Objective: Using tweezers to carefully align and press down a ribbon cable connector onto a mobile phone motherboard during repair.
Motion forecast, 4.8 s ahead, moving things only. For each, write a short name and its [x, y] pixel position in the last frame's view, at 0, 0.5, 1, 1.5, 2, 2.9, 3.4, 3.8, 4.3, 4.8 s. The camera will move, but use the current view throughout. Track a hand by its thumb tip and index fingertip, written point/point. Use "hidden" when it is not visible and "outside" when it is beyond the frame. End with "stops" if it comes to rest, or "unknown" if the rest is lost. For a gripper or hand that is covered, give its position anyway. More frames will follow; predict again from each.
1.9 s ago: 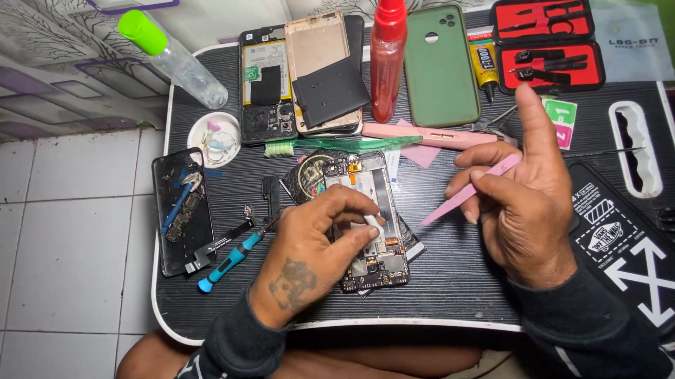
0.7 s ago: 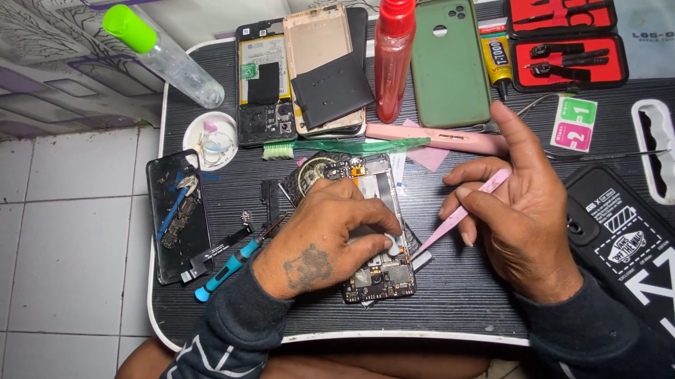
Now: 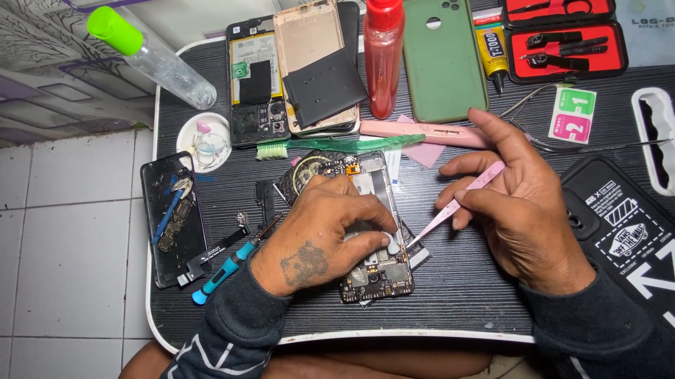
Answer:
pink tweezers: [457, 204] [454, 206] [451, 199] [460, 187] [465, 186] [447, 200] [445, 201] [441, 202] stops
right hand: [458, 192]/[471, 111] [453, 197]/[460, 117] [449, 200]/[481, 105] [465, 187]/[503, 97] [469, 177]/[466, 139] [436, 208]/[447, 121] [433, 209]/[453, 114] [430, 210]/[449, 116] [426, 212]/[439, 118] [422, 212]/[439, 118]

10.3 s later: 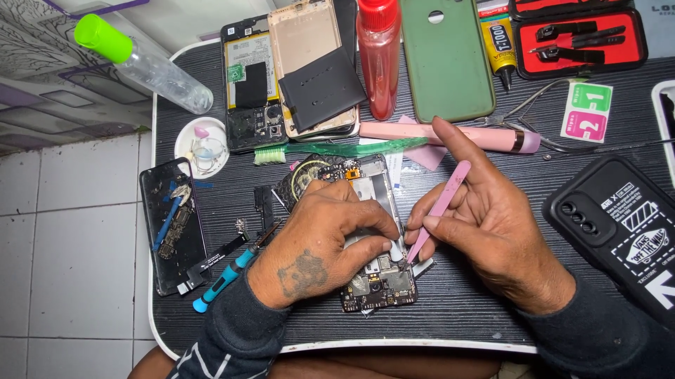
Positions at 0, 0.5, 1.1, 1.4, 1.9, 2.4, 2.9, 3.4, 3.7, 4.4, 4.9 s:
pink tweezers: [439, 211] [445, 206] [441, 207] [438, 207] [437, 205] [434, 202] [438, 201] [429, 196] [426, 200] [421, 202] [420, 203]
right hand: [423, 221]/[440, 122] [432, 215]/[452, 113] [426, 217]/[448, 113] [424, 217]/[448, 114] [424, 213]/[445, 114] [424, 206]/[439, 115] [429, 203]/[443, 113] [419, 200]/[429, 112] [415, 203]/[416, 130] [411, 206]/[410, 135] [407, 206]/[410, 131]

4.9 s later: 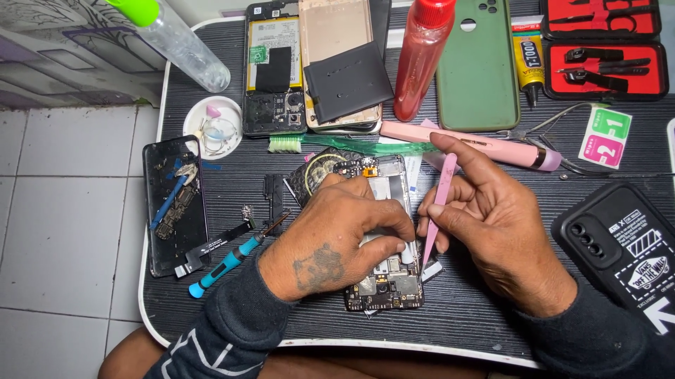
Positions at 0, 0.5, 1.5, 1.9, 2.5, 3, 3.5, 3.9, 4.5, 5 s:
pink tweezers: [439, 208] [461, 196] [436, 203] [428, 215] stops
right hand: [427, 210]/[436, 136] [457, 194]/[488, 100] [438, 250]/[425, 242] [437, 264]/[433, 255] [419, 276]/[423, 267] [419, 273]/[424, 267] [422, 272]/[424, 267] [420, 268]/[421, 269] [428, 274]/[421, 266] [422, 269]/[422, 269]

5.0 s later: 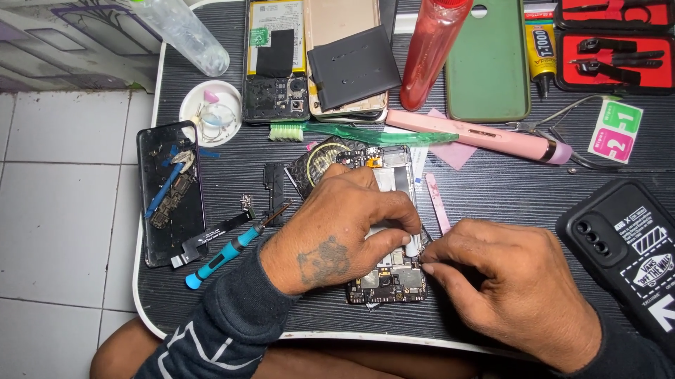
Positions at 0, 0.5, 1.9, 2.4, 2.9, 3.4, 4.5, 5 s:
left hand: [404, 238]/[414, 232] [403, 239]/[413, 233] [404, 238]/[416, 232] [405, 238]/[415, 233] [405, 238]/[415, 232] [406, 243]/[417, 233] [430, 261]/[431, 263] [424, 258]/[423, 258]
right hand: [428, 262]/[427, 263] [428, 264]/[425, 261] [458, 275]/[415, 269] [449, 267]/[424, 267] [444, 266]/[422, 260] [438, 272]/[438, 257] [459, 264]/[454, 262] [444, 265]/[444, 256]

